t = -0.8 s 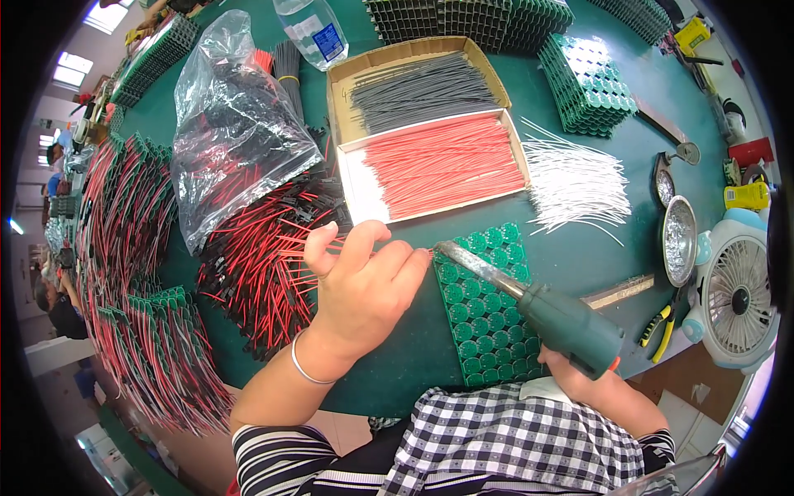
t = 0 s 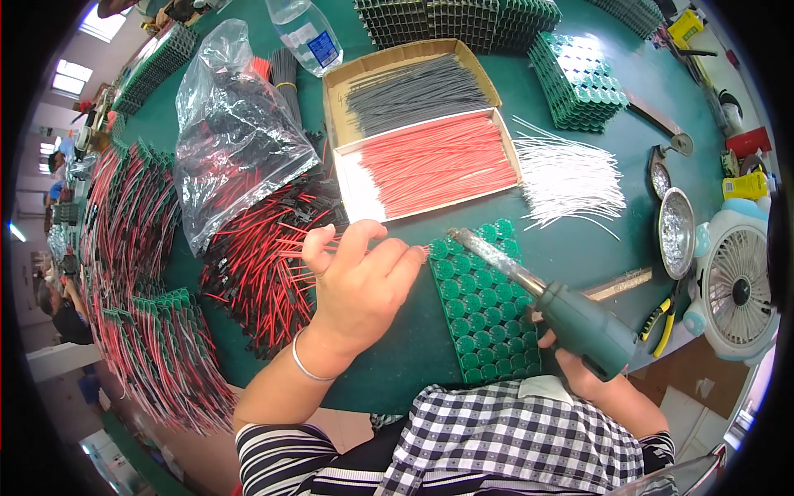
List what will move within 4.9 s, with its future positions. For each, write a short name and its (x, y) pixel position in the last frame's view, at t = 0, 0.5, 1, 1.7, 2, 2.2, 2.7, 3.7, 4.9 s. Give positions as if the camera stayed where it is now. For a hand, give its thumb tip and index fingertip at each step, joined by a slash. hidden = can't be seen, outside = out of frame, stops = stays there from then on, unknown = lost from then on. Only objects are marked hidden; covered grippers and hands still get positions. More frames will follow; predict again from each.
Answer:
green soldering gun: (566, 312) (562, 330) (548, 325) (572, 331) (569, 341) (561, 344) (553, 340) (562, 332) (651, 279)
small bunch of red wires: (308, 260) (306, 281) (312, 283) (312, 284) (311, 298) (316, 300) (318, 298) (319, 296) (338, 294)
left hand: (410, 259)/(416, 257) (416, 277)/(421, 274) (416, 277)/(422, 273) (418, 275)/(423, 277) (422, 292)/(426, 292) (426, 294)/(429, 293) (425, 293)/(428, 291) (423, 288)/(429, 287) (421, 281)/(426, 279)
right hand: (550, 351)/(549, 296) (547, 355)/(545, 331) (545, 358)/(541, 340) (560, 353)/(548, 335) (560, 363)/(553, 352) (555, 366)/(551, 355) (544, 373)/(549, 333) (547, 369)/(546, 350) (653, 311)/(674, 280)

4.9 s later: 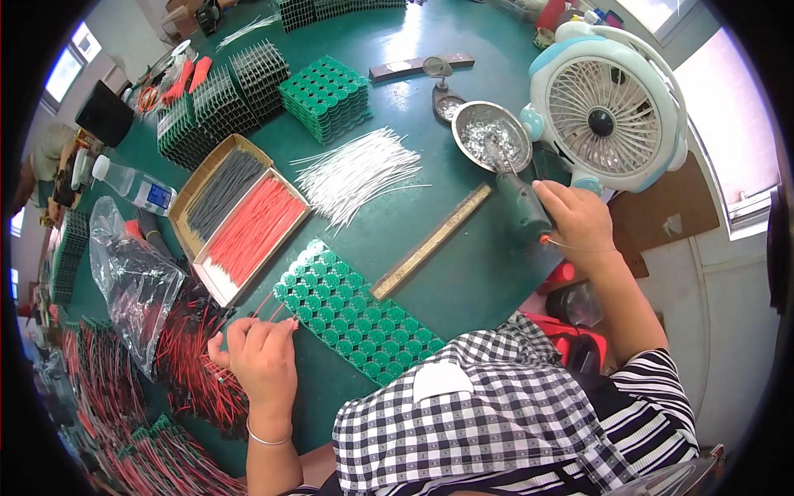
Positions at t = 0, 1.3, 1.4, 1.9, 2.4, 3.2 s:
green soldering gun: (517, 198) (516, 214) (495, 251) (452, 314) (437, 318) (459, 306)
small bunch of red wires: (230, 363) (237, 388) (238, 386) (241, 380) stops
left hand: (288, 329)/(288, 325) (291, 348)/(292, 343) (294, 342)/(296, 338) (302, 341)/(303, 337) stops
right hand: (548, 223)/(540, 181) (519, 263)/(505, 224) (493, 300)/(474, 262) (454, 344)/(436, 336) (444, 349)/(426, 335) (456, 340)/(444, 335)

